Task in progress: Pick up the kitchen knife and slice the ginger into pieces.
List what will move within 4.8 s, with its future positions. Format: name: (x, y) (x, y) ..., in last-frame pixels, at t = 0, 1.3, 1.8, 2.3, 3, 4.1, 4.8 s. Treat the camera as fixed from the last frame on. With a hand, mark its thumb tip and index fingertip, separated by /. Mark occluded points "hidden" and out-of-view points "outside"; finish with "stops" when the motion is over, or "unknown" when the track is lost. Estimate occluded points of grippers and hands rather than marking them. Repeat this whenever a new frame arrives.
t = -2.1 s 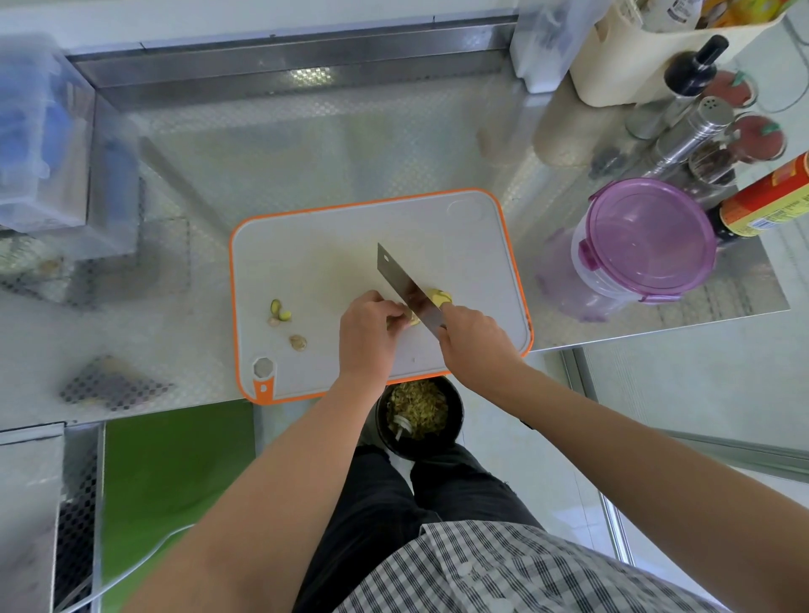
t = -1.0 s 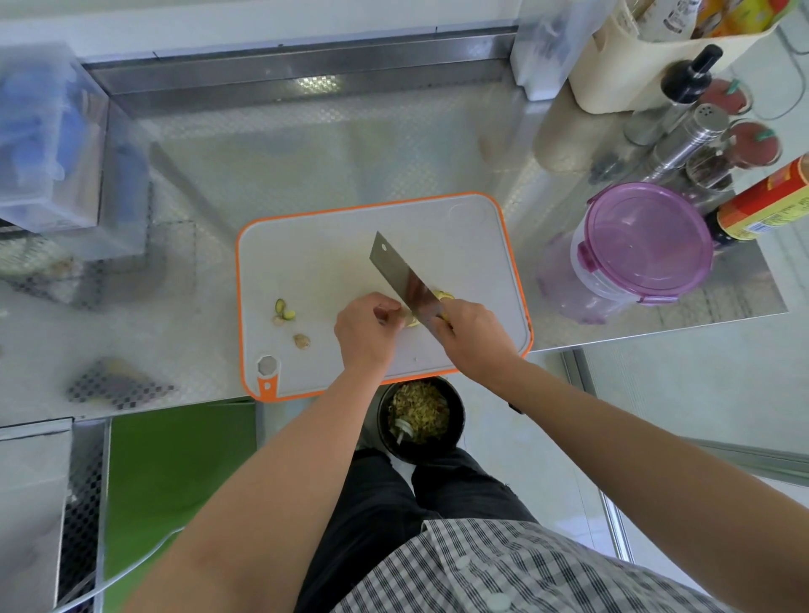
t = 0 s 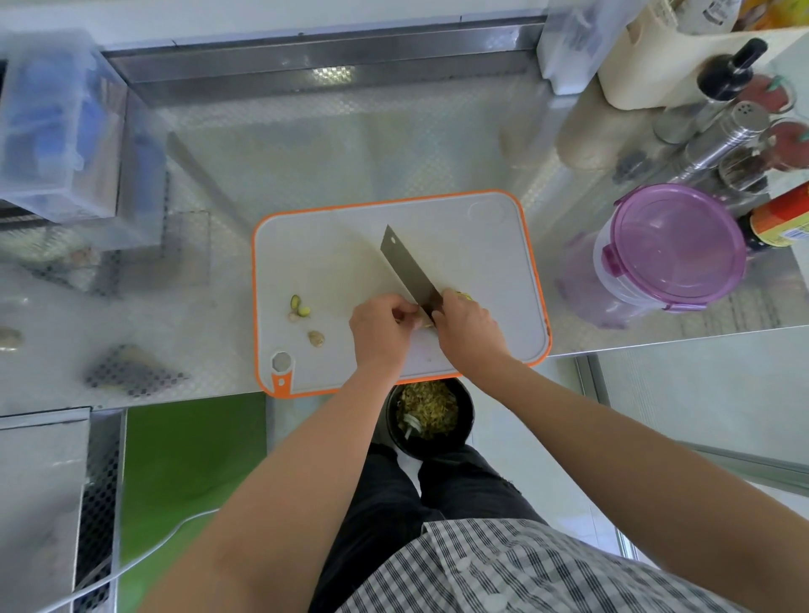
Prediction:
cleaver with black handle: (427, 294) (428, 300) (428, 299) (441, 305) (438, 310) (435, 308) (427, 311)
right hand: (440, 311)/(445, 312) (442, 317)/(446, 314) (439, 314)/(444, 314) (453, 317)/(455, 299) (454, 323)/(462, 328) (446, 319)/(456, 324) (453, 332)/(448, 329)

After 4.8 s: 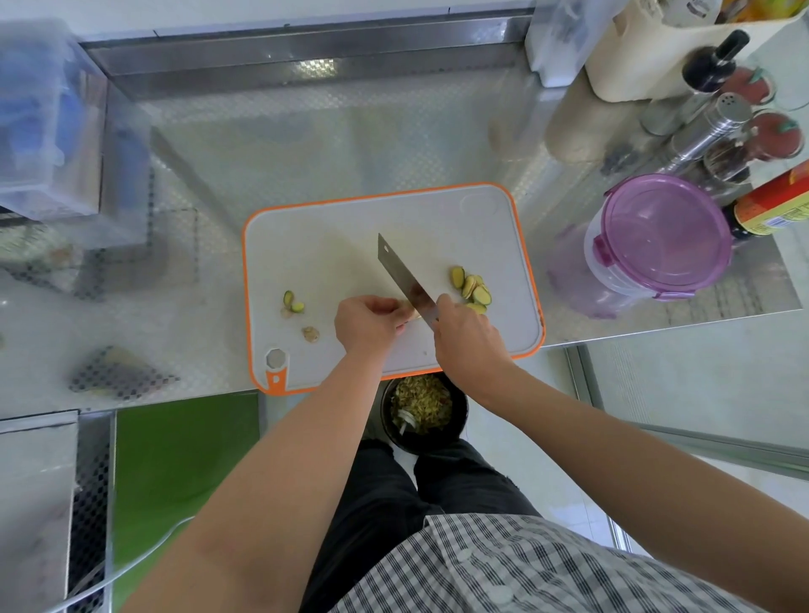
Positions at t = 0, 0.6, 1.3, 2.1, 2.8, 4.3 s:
right hand: (448, 324)/(443, 321) (439, 308)/(447, 311) (431, 317)/(433, 315) (432, 311)/(444, 316) (431, 322)/(438, 320) (430, 308)/(440, 314)

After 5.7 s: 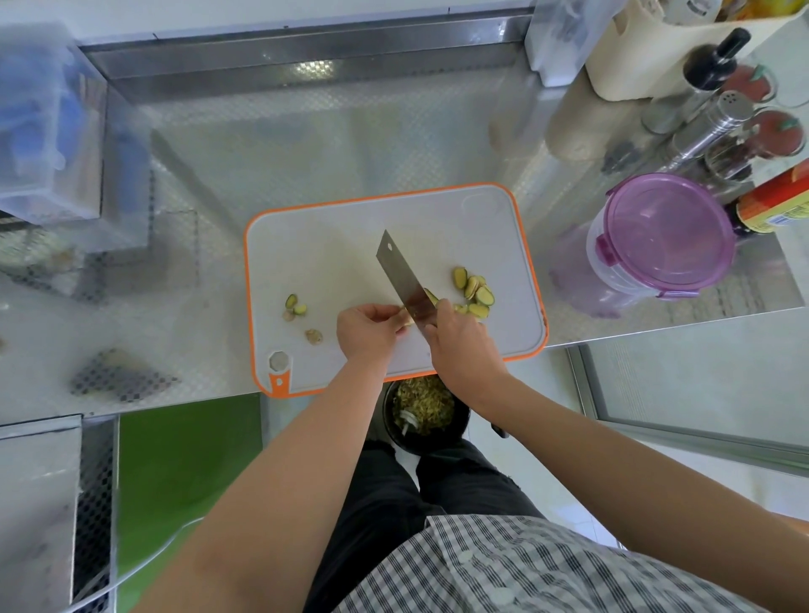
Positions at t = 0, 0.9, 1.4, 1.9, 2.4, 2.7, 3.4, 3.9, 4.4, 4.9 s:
cleaver with black handle: (420, 307) (418, 308) (414, 310) (419, 312) (416, 312) (420, 309) (414, 316) (404, 321) (423, 317) (420, 323)
piece of ginger root: (407, 319) (405, 321) (403, 321) (405, 320) (405, 318) (401, 317) (393, 315) (370, 319) (391, 328) (383, 333)
left hand: (409, 316)/(403, 316) (402, 319)/(403, 315) (404, 316)/(402, 314) (404, 319)/(402, 314) (405, 319)/(403, 313) (399, 314)/(401, 306) (394, 310)/(392, 321) (372, 310)/(376, 331) (391, 323)/(390, 322) (386, 341)/(381, 335)
right hand: (436, 326)/(440, 321) (426, 322)/(437, 322) (429, 326)/(432, 324) (444, 329)/(443, 329) (426, 329)/(433, 329) (428, 322)/(438, 323) (425, 328)/(431, 326) (418, 331)/(423, 324) (433, 328)/(439, 329) (433, 328)/(436, 321)

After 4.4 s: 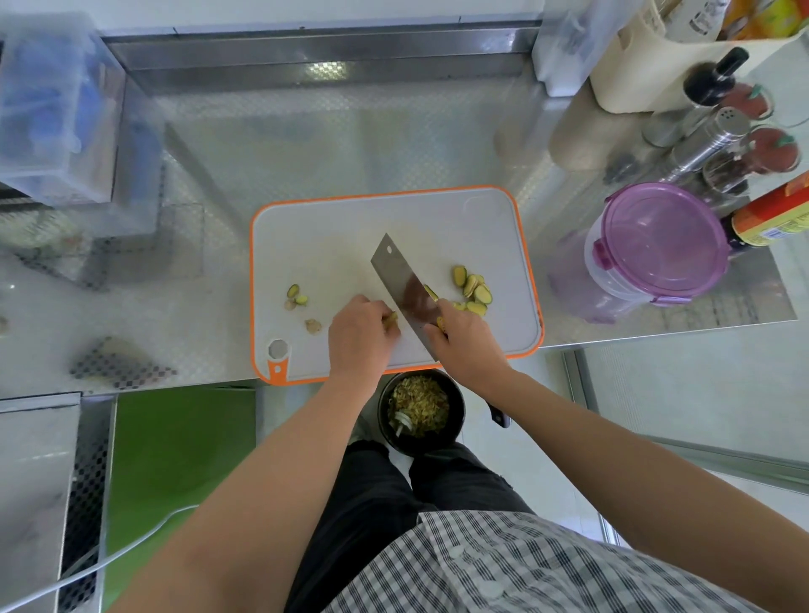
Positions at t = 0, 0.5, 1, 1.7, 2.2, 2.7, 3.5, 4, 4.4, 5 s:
left hand: (390, 317)/(389, 316) (384, 333)/(380, 328) (368, 311)/(369, 317) (394, 315)/(398, 323) (398, 316)/(394, 317) (397, 319)/(396, 316) (394, 317)/(395, 320) (395, 315)/(396, 319) (392, 317)/(397, 319) (367, 307)/(365, 307)
right hand: (431, 322)/(437, 323) (431, 322)/(434, 316) (437, 327)/(441, 324) (422, 333)/(426, 331) (426, 328)/(430, 330) (417, 331)/(419, 332) (425, 335)/(435, 340) (432, 340)/(433, 339) (428, 342)/(428, 343) (431, 309)/(437, 300)

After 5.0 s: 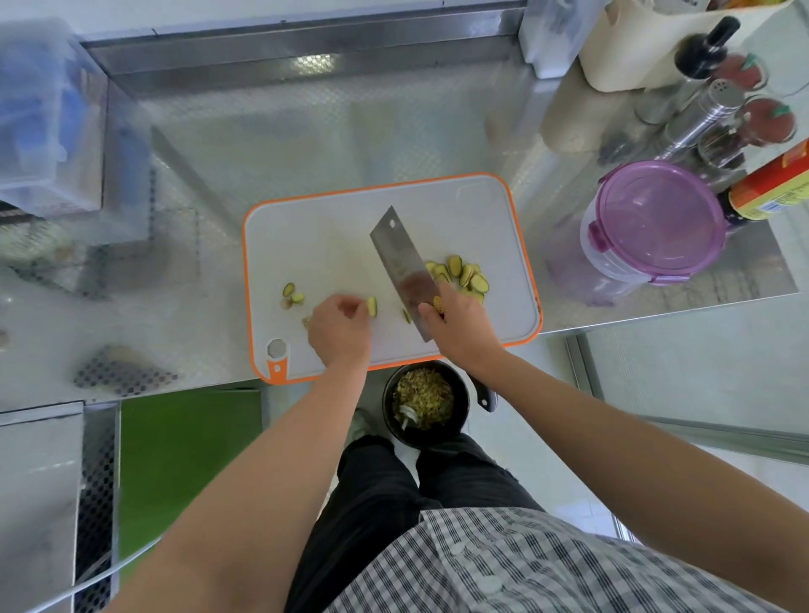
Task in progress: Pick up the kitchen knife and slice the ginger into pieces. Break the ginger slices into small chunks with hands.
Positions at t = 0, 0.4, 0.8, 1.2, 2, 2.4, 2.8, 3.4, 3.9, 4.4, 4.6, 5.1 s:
cleaver with black handle: (420, 293) (455, 292) (485, 275) (457, 243) (521, 258) (484, 218) stops
piece of ginger root: (372, 307) (388, 299) (410, 287) (440, 271) stops
small stack of ginger slices: hidden hidden hidden hidden hidden hidden hidden (431, 285) (413, 286) (399, 280) (396, 268) (398, 252)
left hand: (364, 302)/(362, 302) (403, 266)/(423, 277) (422, 269)/(433, 270) (446, 226)/(462, 261) (458, 309)/(448, 267) (423, 297)/(411, 270) (433, 290)/(437, 266) (432, 293)/(427, 285) (418, 294)/(418, 285) (409, 287)/(401, 281) (399, 272)/(396, 269) (388, 258)/(396, 251)
right hand: (427, 301)/(433, 291) (456, 296)/(465, 299) (488, 282)/(495, 272) (482, 288)/(466, 256) (537, 279)/(529, 267) (512, 233)/(501, 209) (473, 258)/(479, 249) (460, 275)/(461, 262) (438, 291)/(444, 290) (406, 280)/(406, 271) (406, 272)/(409, 268) (410, 262)/(406, 252)

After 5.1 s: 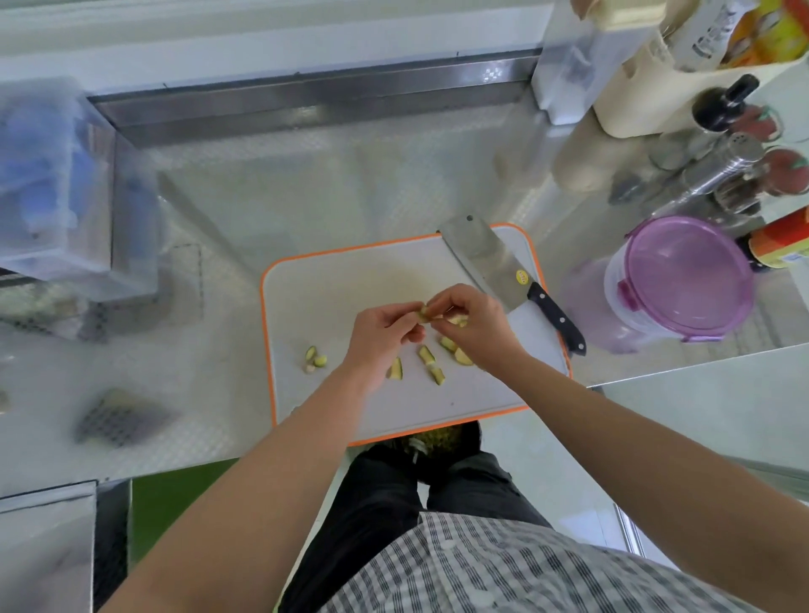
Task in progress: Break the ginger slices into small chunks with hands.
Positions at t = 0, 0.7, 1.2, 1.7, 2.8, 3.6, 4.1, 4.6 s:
piece of ginger root: (396, 369) (396, 369) (396, 365) (398, 369) (410, 356) (411, 356) (404, 359) hidden
small stack of ginger slices: (425, 313) (401, 298) stops
ginger slice: (436, 374) (436, 374) (436, 374) (436, 374) (436, 374) (425, 355) (410, 358) (412, 357)
left hand: (414, 319)/(421, 310) (391, 291)/(387, 282) (397, 370)/(399, 357) (404, 375)/(398, 360) (402, 350)/(401, 349) (400, 362)/(406, 348) (395, 362)/(402, 358) (377, 355)/(385, 345)
right hand: (438, 324)/(434, 316) (443, 339)/(448, 333) (428, 354)/(429, 338) (428, 355)/(424, 337) (422, 352)/(420, 337) (429, 355)/(434, 353) (416, 356)/(414, 351) (414, 358)/(406, 349)

